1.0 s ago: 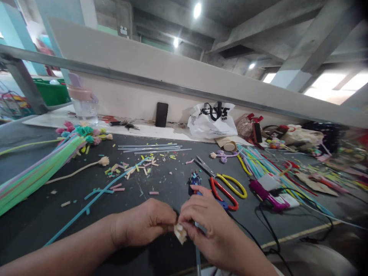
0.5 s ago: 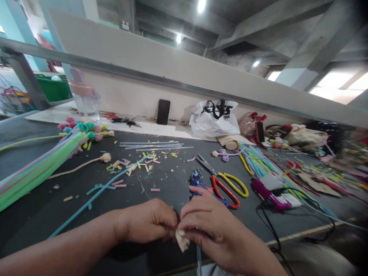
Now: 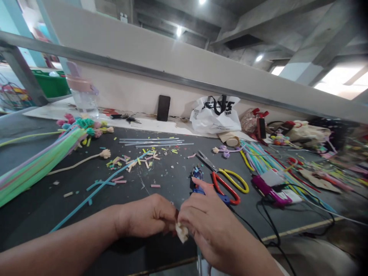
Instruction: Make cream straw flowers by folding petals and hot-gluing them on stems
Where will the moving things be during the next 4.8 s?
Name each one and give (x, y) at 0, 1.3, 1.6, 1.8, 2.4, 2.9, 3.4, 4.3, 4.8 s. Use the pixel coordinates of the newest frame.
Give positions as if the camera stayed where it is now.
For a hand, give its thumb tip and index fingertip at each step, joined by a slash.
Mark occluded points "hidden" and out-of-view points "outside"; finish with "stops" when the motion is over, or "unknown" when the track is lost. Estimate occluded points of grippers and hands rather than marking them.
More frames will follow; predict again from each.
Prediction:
cream straw flower with stem: (182, 231) (176, 186) (176, 184) (175, 183) (178, 190) (177, 187) (177, 187) (180, 194) (178, 188)
left hand: (166, 228)/(165, 240) (174, 188)/(171, 204) (174, 188)/(170, 203) (171, 188)/(169, 201) (170, 194)/(172, 208) (168, 193)/(169, 207) (166, 193)/(168, 207) (165, 199)/(171, 208) (169, 194)/(169, 206)
right hand: (192, 226)/(183, 234) (185, 190)/(177, 204) (184, 190)/(176, 205) (182, 193)/(172, 202) (182, 201)/(182, 213) (186, 191)/(172, 202) (181, 190)/(168, 201) (182, 201)/(180, 211) (184, 194)/(170, 205)

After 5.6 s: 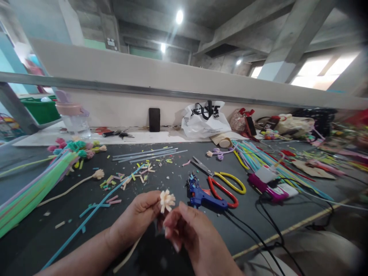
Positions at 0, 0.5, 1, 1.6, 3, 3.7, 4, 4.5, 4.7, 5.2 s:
cream straw flower with stem: (167, 201) (169, 206) (170, 207) (169, 215) (170, 205) (172, 207) (168, 202) (171, 214) stops
left hand: (167, 202)/(166, 219) (169, 206)/(167, 225) (171, 207)/(166, 225) (173, 215)/(167, 235) (158, 209)/(168, 215) (160, 213)/(167, 221) (170, 205)/(167, 218) (175, 217)/(169, 230) stops
right hand: (182, 203)/(166, 225) (173, 209)/(167, 223) (172, 215)/(168, 227) (178, 211)/(174, 211) (170, 212)/(167, 225) (172, 214)/(173, 221) (183, 197)/(184, 201) (177, 211)/(174, 213) (177, 214)/(174, 216) (176, 213)/(178, 214)

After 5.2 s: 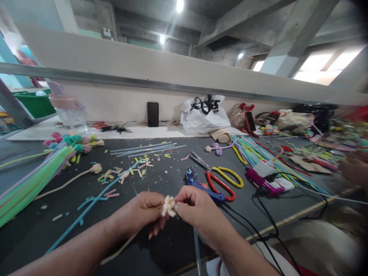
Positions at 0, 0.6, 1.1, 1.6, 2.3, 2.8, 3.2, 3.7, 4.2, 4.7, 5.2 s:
cream straw flower with stem: (169, 206) (171, 212) (170, 211) (172, 216) (169, 205) (162, 191) (163, 190) (172, 182) (169, 185) (168, 187) (167, 187)
left hand: (172, 209)/(165, 222) (167, 213)/(163, 229) (168, 211)/(164, 225) (160, 216)/(160, 231) (167, 206)/(162, 218) (163, 193)/(164, 204) (163, 193)/(163, 206) (165, 197)/(162, 200) (157, 188)/(161, 187) (159, 192)/(163, 196) (160, 192)/(161, 197)
right hand: (174, 206)/(176, 206) (177, 210)/(178, 208) (176, 208)/(175, 210) (176, 211)/(175, 214) (176, 202)/(174, 206) (171, 192)/(166, 188) (161, 197)/(154, 196) (171, 187)/(166, 189) (167, 189)/(169, 198) (169, 191)/(171, 203) (171, 194)/(171, 204)

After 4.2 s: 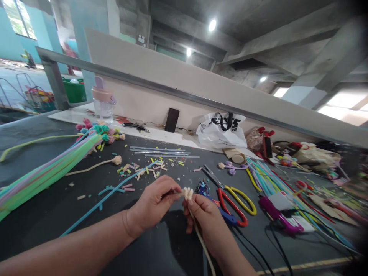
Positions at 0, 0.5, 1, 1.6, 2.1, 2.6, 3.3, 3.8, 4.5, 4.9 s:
cream straw flower with stem: (188, 194) (186, 196) (185, 196) (186, 198) (185, 199) (185, 199) (187, 201) (187, 201) (200, 192) (196, 193)
left hand: (177, 194)/(181, 195) (178, 199)/(181, 203) (179, 199)/(179, 204) (181, 198)/(180, 203) (182, 205)/(182, 205) (180, 199)/(181, 205) (179, 202)/(181, 206) (183, 209)/(183, 205) (182, 206)/(192, 205) (184, 191)/(189, 190)
right hand: (186, 198)/(185, 208) (186, 200)/(186, 213) (188, 204)/(186, 214) (190, 206)/(185, 212) (191, 209)/(183, 208) (190, 208)/(182, 212) (185, 207)/(184, 213) (187, 209)/(184, 212) (203, 199)/(194, 205) (199, 200)/(192, 208)

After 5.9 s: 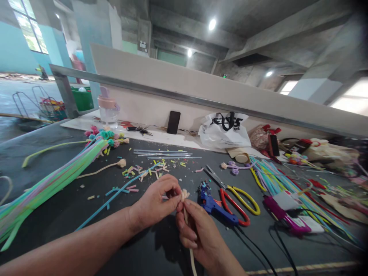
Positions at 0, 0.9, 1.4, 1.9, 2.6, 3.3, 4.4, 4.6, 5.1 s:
cream straw flower with stem: (185, 195) (185, 197) (186, 196) (184, 199) (191, 207) (190, 207) (179, 187) (182, 191) (192, 200)
left hand: (176, 197)/(181, 200) (178, 199)/(180, 201) (180, 202)/(183, 201) (180, 198)/(181, 203) (181, 207)/(185, 207) (178, 206)/(184, 207) (184, 193)/(187, 194) (186, 197)/(182, 201) (193, 206)/(189, 212)
right hand: (184, 198)/(179, 209) (183, 200)/(182, 216) (185, 200)/(182, 213) (182, 203)/(179, 219) (188, 213)/(188, 223) (189, 212)/(186, 222) (184, 206)/(183, 208) (198, 201)/(195, 193) (190, 206)/(191, 195)

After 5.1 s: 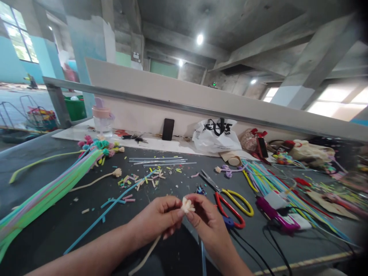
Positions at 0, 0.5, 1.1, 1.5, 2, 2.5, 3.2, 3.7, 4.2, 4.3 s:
cream straw flower with stem: (187, 205) (186, 205) (184, 208) (183, 209) (183, 210) (180, 198) (178, 197) stops
left hand: (189, 211)/(186, 218) (184, 207)/(184, 222) (183, 211)/(184, 222) (183, 211)/(182, 221) (184, 210)/(185, 223) (179, 202)/(180, 212) (177, 203)/(178, 211) (178, 202)/(177, 212) (179, 200)/(181, 209) (178, 199)/(180, 208)

